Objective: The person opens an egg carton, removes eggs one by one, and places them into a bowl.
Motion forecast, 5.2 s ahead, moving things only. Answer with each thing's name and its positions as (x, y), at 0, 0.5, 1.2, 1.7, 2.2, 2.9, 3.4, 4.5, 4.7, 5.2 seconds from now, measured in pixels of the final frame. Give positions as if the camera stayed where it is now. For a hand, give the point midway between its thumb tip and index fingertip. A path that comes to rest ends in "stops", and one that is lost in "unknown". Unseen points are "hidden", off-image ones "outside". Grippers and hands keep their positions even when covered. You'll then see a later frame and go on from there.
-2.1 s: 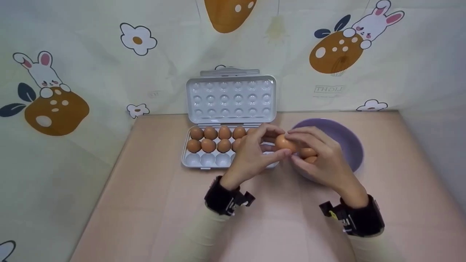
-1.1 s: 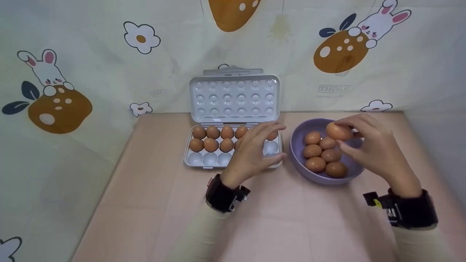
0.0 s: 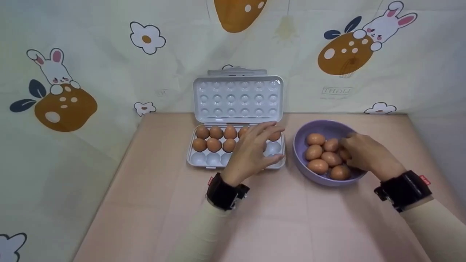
brown egg: hidden (260, 145) (260, 145) (260, 145) (262, 146) (262, 146) (275, 139) (294, 149) stops
left hand: (280, 144) (274, 141) (264, 140) (261, 144) (262, 149) (264, 144) (276, 140) (290, 148) stops
right hand: (343, 157) (337, 156) (316, 148) (305, 152) (303, 154) (295, 157) (293, 151) stops

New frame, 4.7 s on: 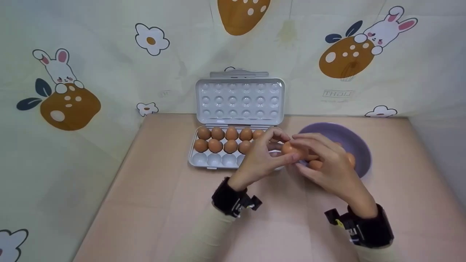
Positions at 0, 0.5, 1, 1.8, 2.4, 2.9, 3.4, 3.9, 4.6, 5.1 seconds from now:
brown egg: (295, 151) (298, 150) (310, 145) (329, 145) (310, 160) stops
left hand: (291, 150) (292, 151) (268, 136) (251, 134) (247, 137) (245, 139) (245, 140) (247, 141) (248, 148) (248, 152)
right hand: (290, 155) (293, 155) (306, 149) (324, 150) (307, 166) (309, 168) (302, 159) (298, 144) (291, 148) (286, 151)

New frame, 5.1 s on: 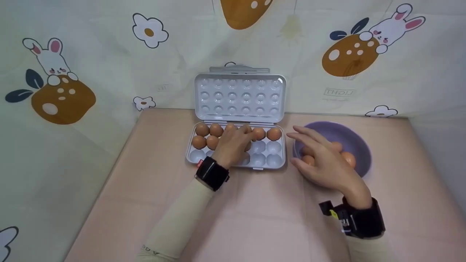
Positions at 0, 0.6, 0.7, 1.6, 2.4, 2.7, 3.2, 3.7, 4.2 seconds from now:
brown egg: (247, 146) (247, 145) (247, 145) (264, 133) (282, 140) (283, 142) (292, 142) (321, 135) (353, 140)
left hand: (247, 149) (246, 145) (245, 143) (264, 134) (279, 141) (280, 142) (279, 144) (255, 131) (251, 132)
right hand: (286, 150) (287, 150) (287, 150) (290, 145) (284, 148) (281, 149) (290, 146) (319, 140) (347, 144)

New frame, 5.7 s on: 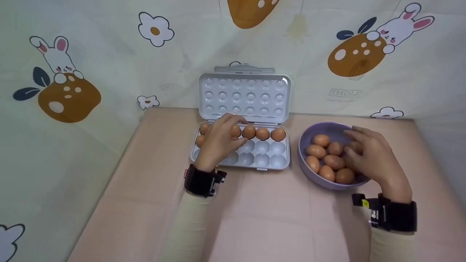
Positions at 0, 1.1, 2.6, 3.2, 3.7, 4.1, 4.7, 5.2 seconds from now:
brown egg: (234, 141) (234, 143) (259, 132) (285, 143) (289, 144) (307, 137) (333, 135) (334, 148)
left hand: (244, 134) (233, 142) (258, 135) (283, 144) (284, 146) (276, 140) (261, 132) (253, 130)
right hand: (343, 143) (297, 145) (289, 147) (285, 148) (286, 149) (305, 140) (330, 140) (330, 152)

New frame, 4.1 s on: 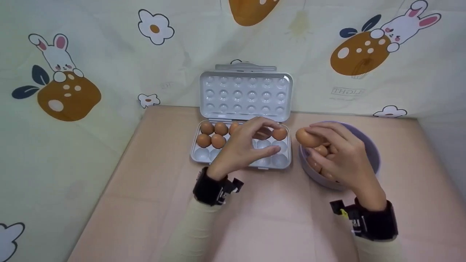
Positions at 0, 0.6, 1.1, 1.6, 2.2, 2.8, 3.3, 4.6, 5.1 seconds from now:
brown egg: (309, 138) (336, 135) (336, 148) (332, 156) (329, 158) stops
brown egg: (218, 141) hidden hidden hidden hidden hidden (220, 142) (220, 141) (246, 131)
left hand: (277, 140) (262, 132) (254, 130) (252, 129) (249, 129) (230, 134) (218, 139) (220, 137) (245, 133)
right hand: (307, 141) (332, 140) (331, 152) (328, 159) (324, 159) (314, 149) (294, 148) (282, 153) (283, 150)

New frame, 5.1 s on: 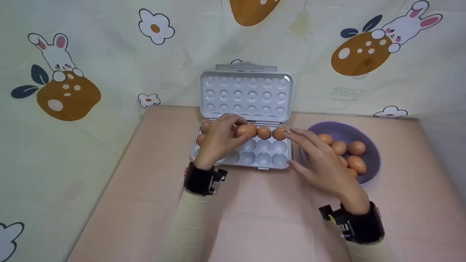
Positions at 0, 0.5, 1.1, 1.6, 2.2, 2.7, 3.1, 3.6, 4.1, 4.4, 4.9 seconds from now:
brown egg: (246, 131) (268, 134) (286, 143) (291, 146) (323, 143) (348, 158) (354, 163) (352, 163) (353, 162) (355, 161) (359, 160)
left hand: (245, 133) (269, 134) (286, 142) (288, 144) (264, 130) (256, 130) (252, 131) (250, 131) (241, 130) (230, 131) (218, 139)
right hand: (284, 150) (287, 147) (287, 148) (288, 150) (320, 149) (346, 163) (349, 169) (350, 167) (344, 160) (324, 153) (299, 146)

